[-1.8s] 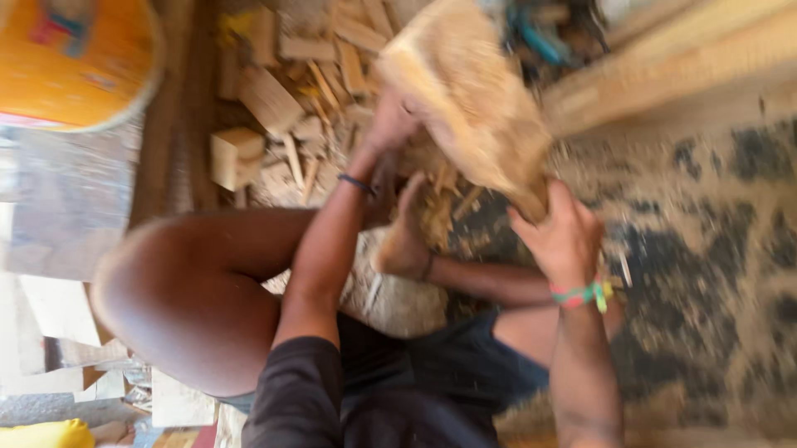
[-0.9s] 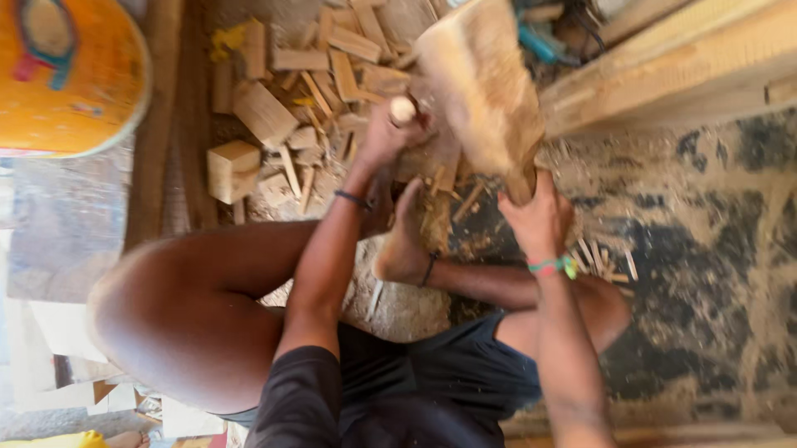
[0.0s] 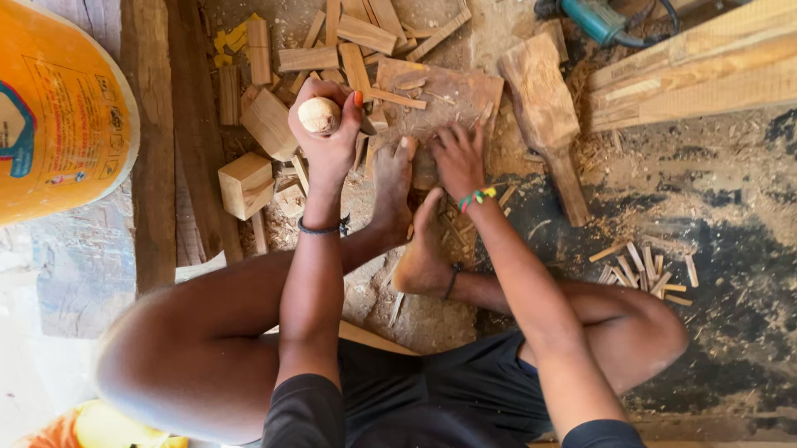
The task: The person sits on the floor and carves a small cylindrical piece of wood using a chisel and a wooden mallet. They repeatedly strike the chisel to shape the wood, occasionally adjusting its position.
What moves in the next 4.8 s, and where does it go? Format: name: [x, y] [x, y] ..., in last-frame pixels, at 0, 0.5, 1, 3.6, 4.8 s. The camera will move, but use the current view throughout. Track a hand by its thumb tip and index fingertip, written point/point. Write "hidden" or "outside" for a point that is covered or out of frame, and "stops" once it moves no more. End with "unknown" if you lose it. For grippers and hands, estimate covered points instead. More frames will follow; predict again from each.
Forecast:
wide chisel with wooden handle: [327, 117] [351, 121] [347, 135] [408, 258] outside
bunch of thin wood sticks: [451, 168] [469, 182] [487, 196] hidden hidden
left hand: [358, 96]/[344, 104] [385, 107]/[367, 113] [390, 116]/[372, 123] [435, 291]/[408, 243] [125, 346]/[35, 356]
right hand: [438, 151]/[433, 142] [409, 153]/[398, 140] [498, 170]/[486, 166] [703, 253]/[714, 241] [347, 131]/[345, 122]

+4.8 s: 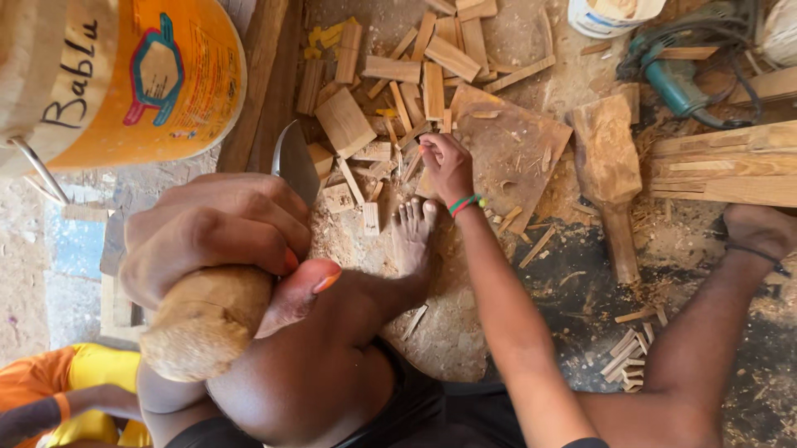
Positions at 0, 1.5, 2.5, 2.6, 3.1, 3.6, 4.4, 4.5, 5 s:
wide chisel with wooden handle: [237, 280] [282, 351] [246, 294] [211, 285] [258, 276] [212, 212] [205, 196] [229, 201] [611, 234]
small flat wood piece: hidden [500, 237] [509, 297] [528, 287] [544, 248] [536, 194] [561, 226] [571, 245] [596, 339]
left hand: [344, 270]/[286, 260] [365, 337]/[330, 330] [326, 282]/[276, 259] [300, 268]/[253, 239] [329, 269]/[291, 254] [276, 200]/[241, 193] [273, 185]/[241, 186] [293, 193]/[261, 198] [675, 276]/[665, 232]
right hand: [424, 149]/[424, 141] [504, 258]/[506, 248] [502, 287]/[510, 284] [521, 282]/[525, 278] [530, 217]/[536, 213] [511, 176]/[511, 158] [517, 172]/[517, 155] [534, 175]/[540, 163] [570, 237]/[602, 231]

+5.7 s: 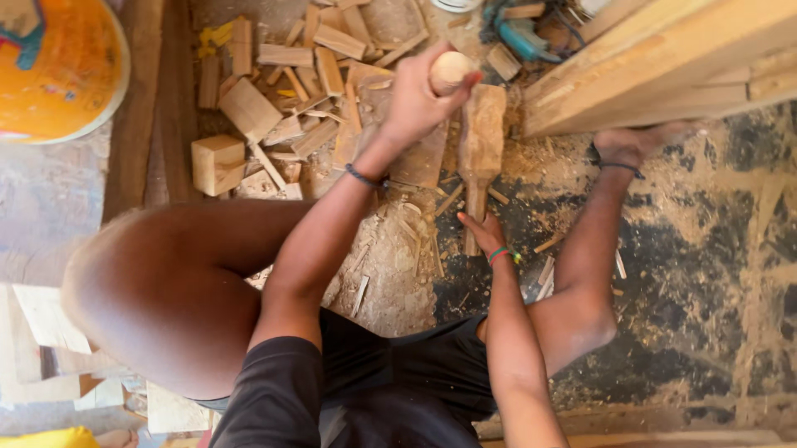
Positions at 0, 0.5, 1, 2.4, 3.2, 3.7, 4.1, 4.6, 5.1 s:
wooden mallet: [481, 149] [487, 153] [485, 149] [738, 137] [749, 156] [570, 113] [599, 97] [571, 96] [487, 121]
wide chisel with wooden handle: [450, 73] [469, 94] [465, 95] [469, 79] [463, 87] [453, 83] [453, 83] [443, 95] hidden
left hand: [481, 76]/[458, 74] [494, 99]/[473, 87] [489, 102]/[468, 91] [483, 95]/[478, 81] [479, 103]/[474, 77] [474, 99]/[467, 79] [471, 102]/[461, 82] [463, 114]/[453, 100] [455, 108]/[454, 81]
right hand: [460, 216]/[466, 214] [466, 212]/[472, 210] [463, 211]/[470, 209] [581, 212]/[606, 201] [585, 226]/[620, 221] [529, 241]/[570, 211] [546, 214]/[585, 194] [536, 225]/[579, 200] [518, 222]/[549, 194]

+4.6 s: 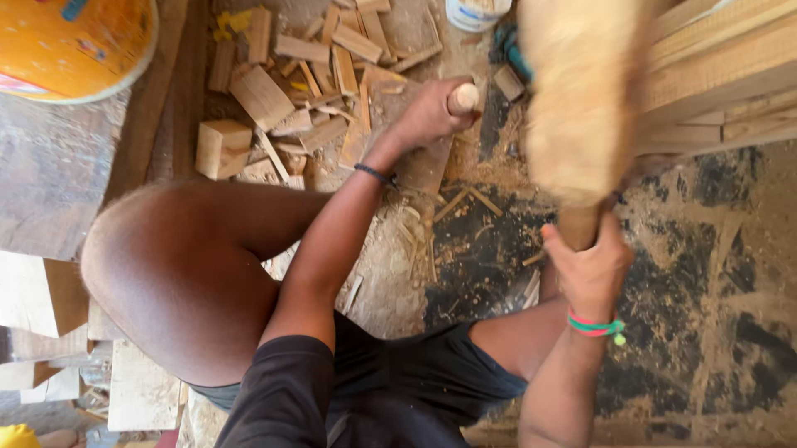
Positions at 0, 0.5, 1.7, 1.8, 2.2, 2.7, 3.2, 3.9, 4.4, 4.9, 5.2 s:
wooden mallet: [582, 112] [501, 129] [634, 121] [624, 113] [487, 131] [479, 124] [528, 157] [716, 239] [699, 216] [709, 237] [710, 221]
wide chisel with wooden handle: [462, 100] hidden [451, 106] [454, 106] [453, 109] [453, 113] [452, 116] [472, 96] [481, 112] [480, 74] [473, 69]
left hand: [480, 119]/[471, 105] [471, 113]/[473, 87] [467, 125]/[459, 114] [468, 121]/[460, 108] [451, 130]/[459, 117] [450, 140]/[453, 124] [466, 136]/[463, 125] [492, 107]/[479, 96] [492, 136]/[488, 120] [502, 92]/[492, 80] [490, 96]/[484, 82]
right hand: [545, 227]/[587, 207] [526, 224]/[557, 200] [552, 220]/[602, 199] [543, 213]/[593, 187] [507, 235]/[536, 213] [506, 219]/[535, 199] [499, 254]/[525, 239] [588, 263]/[609, 251] [569, 251]/[592, 243] [596, 240]/[626, 230] [583, 238]/[615, 230]

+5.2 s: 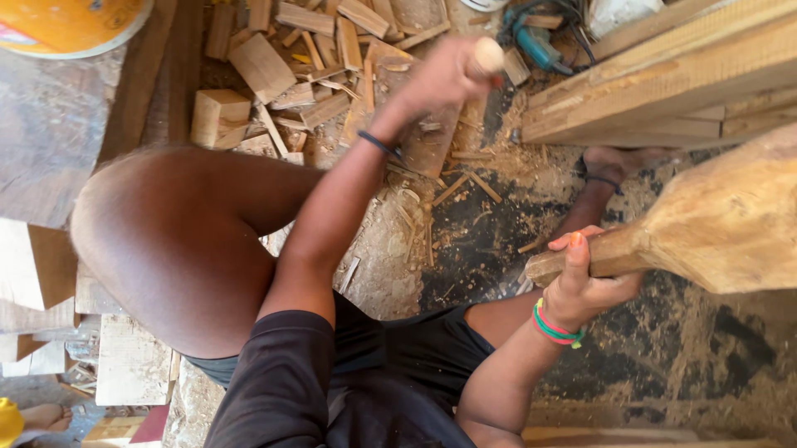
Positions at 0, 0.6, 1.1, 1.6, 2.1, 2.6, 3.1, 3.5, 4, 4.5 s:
wooden mallet: [710, 221] [717, 226] [733, 208] [601, 120] [505, 134] [615, 193] [667, 231] [654, 218] [678, 216] [689, 192]
wide chisel with wooden handle: [484, 59] [493, 66] [482, 52] [476, 63] [473, 59] [471, 55] [486, 82] [486, 79] [484, 73] [492, 75]
left hand: [500, 88]/[494, 72] [510, 83]/[500, 73] [503, 73]/[489, 52] [496, 83]/[487, 64] [471, 100]/[472, 72] [502, 69]/[483, 59] [507, 95]/[491, 78] [506, 90]/[490, 79] [500, 88]/[486, 73] [501, 95]/[496, 80]
right hand: [586, 233]/[616, 227] [603, 229]/[642, 222] [613, 225]/[669, 211] [544, 230]/[596, 206] [524, 236]/[555, 221] [518, 263]/[536, 257] [547, 278]/[563, 271] [535, 275]/[560, 264] [568, 255]/[597, 250] [587, 228]/[631, 221]

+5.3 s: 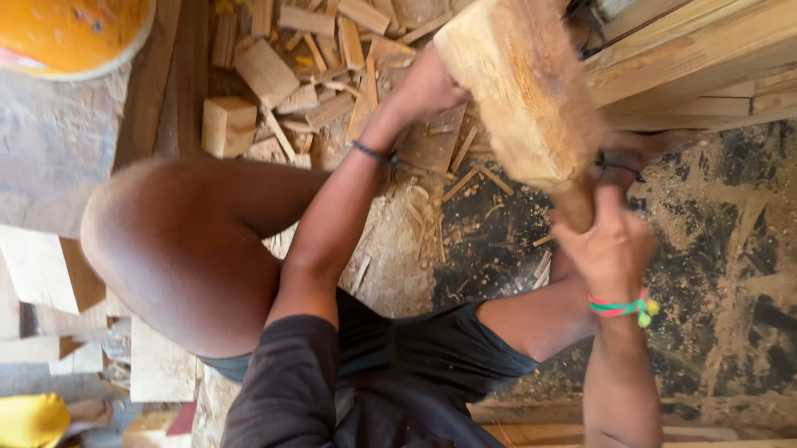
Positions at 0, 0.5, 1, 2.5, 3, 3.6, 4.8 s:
wooden mallet: [529, 106] [692, 96] [494, 118] [495, 175] stops
wide chisel with wooden handle: [476, 56] [462, 54] hidden [569, 77] [452, 49] [387, 90] [363, 79]
thin split wood stick: hidden hidden hidden [464, 160] [464, 160] [465, 132] [470, 96]
left hand: [489, 87]/[491, 52] [489, 74]/[472, 65] [464, 113]/[463, 84] [529, 106]/[557, 65] [469, 105]/[500, 77] [413, 138]/[430, 126] [398, 138]/[405, 120]
right hand: [560, 209]/[601, 187] [588, 205]/[647, 188] [528, 229]/[562, 199] [471, 214]/[483, 214] [453, 166]/[453, 166] [447, 144]/[460, 143] [447, 124]/[461, 117]

